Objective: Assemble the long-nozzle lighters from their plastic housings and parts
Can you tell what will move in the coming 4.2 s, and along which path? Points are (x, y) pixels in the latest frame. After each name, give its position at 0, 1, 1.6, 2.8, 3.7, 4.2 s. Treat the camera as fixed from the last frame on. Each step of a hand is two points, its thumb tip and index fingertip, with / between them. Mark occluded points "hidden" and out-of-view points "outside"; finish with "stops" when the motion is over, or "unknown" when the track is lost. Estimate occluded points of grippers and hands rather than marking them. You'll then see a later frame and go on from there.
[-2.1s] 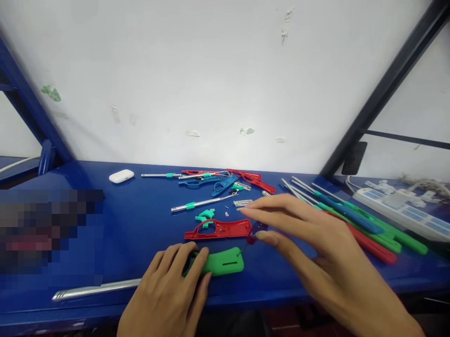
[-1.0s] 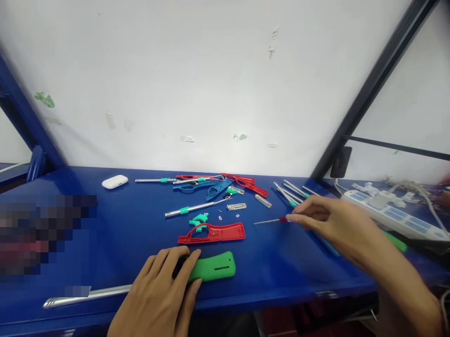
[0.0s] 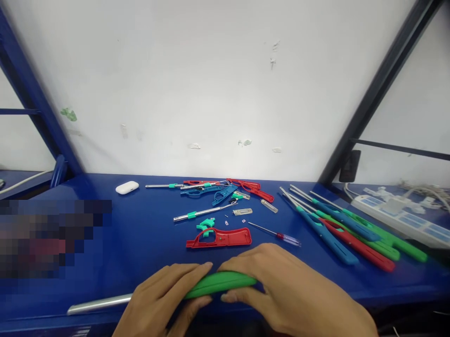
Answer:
green long-nozzle lighter: (208, 285) (214, 270) (210, 269) (213, 281) (273, 231) (267, 229)
left hand: (201, 297)/(205, 269) (192, 276)/(200, 260) (186, 283)/(196, 263) (183, 289)/(201, 270) (181, 256)/(179, 225) (180, 258)/(185, 235)

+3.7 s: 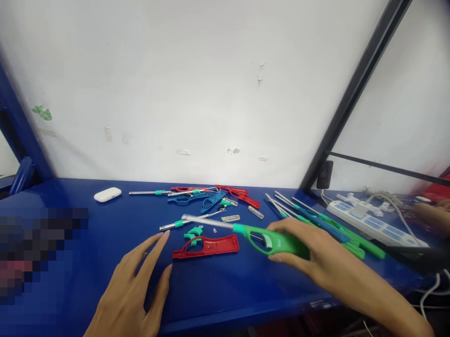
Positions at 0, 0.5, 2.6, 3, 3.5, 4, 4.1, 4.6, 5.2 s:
green long-nozzle lighter: (259, 238) (254, 236) (219, 268) (203, 278) (211, 286) (213, 283) (213, 282) (212, 279) (210, 280)
left hand: (167, 269)/(167, 235) (166, 270)/(172, 246) (163, 302)/(176, 287) (178, 283)/(187, 264) (159, 295)/(199, 285) (169, 285)/(194, 290) (173, 281)/(193, 292) (186, 275)/(203, 254) (161, 290)/(196, 271)
right hand: (269, 253)/(265, 236) (265, 249)/(259, 231) (250, 264)/(239, 256) (236, 291)/(228, 278) (233, 297)/(222, 275) (234, 295)/(227, 282) (234, 293)/(228, 281) (238, 288)/(230, 269) (239, 291)/(231, 267)

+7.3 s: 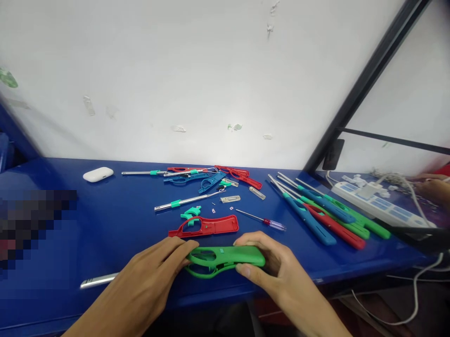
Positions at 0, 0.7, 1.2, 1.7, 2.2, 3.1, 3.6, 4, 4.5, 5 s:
green long-nozzle lighter: (212, 258) (200, 256) (202, 251) stops
small screwdriver with red and purple handle: (264, 221) (265, 221) (292, 215) (270, 226) (258, 230) (256, 225) (253, 224) (251, 223) stops
left hand: (174, 261)/(197, 246) (181, 261)/(196, 240) (190, 262)/(200, 240) (189, 261)/(199, 241) (191, 262)/(199, 245) (189, 264)/(189, 261) stops
right hand: (237, 265)/(235, 251) (270, 221)/(271, 213) (306, 210)/(303, 205) (284, 219)/(267, 198) (270, 227)/(246, 202) (256, 218)/(256, 218) (255, 214)/(250, 210) (255, 215)/(250, 210) (253, 217)/(255, 213) (250, 221)/(251, 215)

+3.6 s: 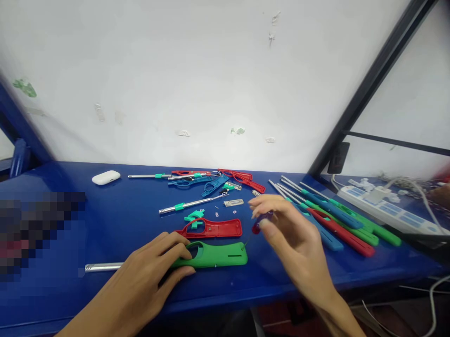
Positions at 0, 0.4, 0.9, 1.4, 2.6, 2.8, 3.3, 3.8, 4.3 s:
small screwdriver with red and purple handle: (257, 228) (254, 227) (256, 228) (255, 225) (257, 228) (255, 223) (270, 244) (262, 243) (260, 243)
right hand: (258, 218)/(254, 214) (258, 219)/(253, 214) (256, 222)/(258, 217) (253, 225)/(254, 219) (253, 228)/(258, 222) (263, 219)/(254, 201) (249, 245)/(245, 248) (243, 241)/(242, 249) (242, 238)/(242, 247)

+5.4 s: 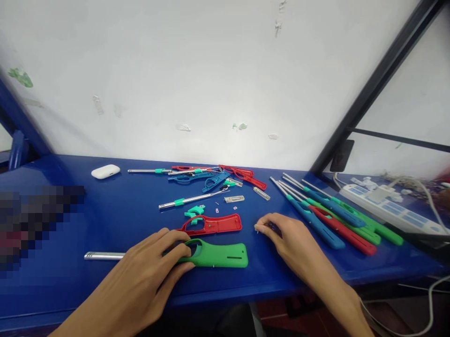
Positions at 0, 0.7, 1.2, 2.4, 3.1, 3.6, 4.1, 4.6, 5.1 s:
small screwdriver with red and purple handle: (275, 229) (272, 230) (266, 252) (269, 254) (269, 253) (269, 253) (271, 254) (274, 255) (269, 256)
left hand: (192, 261)/(194, 263) (193, 263)/(196, 258) (192, 267)/(195, 255) (181, 271)/(193, 255) (177, 270)/(191, 247) (180, 270)/(192, 246) (182, 270)/(194, 255) (186, 270)/(197, 252) (190, 274)/(198, 254)
right hand: (260, 224)/(257, 230) (255, 222)/(260, 232) (242, 265)/(242, 248) (241, 271)/(248, 256) (240, 260)/(244, 251) (240, 258)/(242, 249) (244, 271)/(246, 253) (251, 279)/(246, 250) (244, 265)/(240, 250)

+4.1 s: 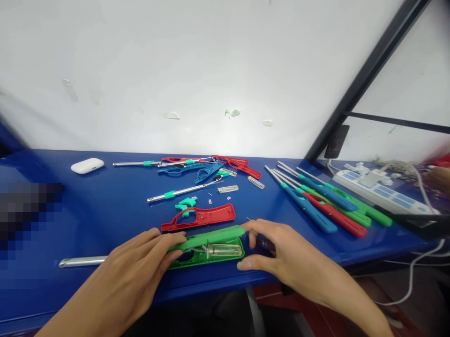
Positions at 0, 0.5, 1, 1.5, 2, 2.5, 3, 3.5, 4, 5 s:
small screwdriver with red and purple handle: (264, 243) (266, 244) (262, 245) (260, 246) (261, 246) (259, 243) (248, 259) (249, 259) (248, 255) (248, 252)
left hand: (170, 265)/(185, 249) (174, 265)/(188, 246) (180, 268)/(188, 248) (179, 266)/(186, 256) (178, 270)/(186, 262) (173, 273)/(187, 263) (173, 264)/(187, 260) (176, 266)/(190, 258) (167, 262)/(185, 263) (151, 270)/(188, 254)
right hand: (236, 262)/(239, 244) (243, 269)/(239, 240) (236, 255)/(233, 241) (236, 254)/(230, 238) (236, 253)/(230, 237) (239, 252)/(232, 238) (221, 262)/(209, 243) (218, 259)/(209, 246) (219, 253)/(208, 242) (223, 253)/(211, 237)

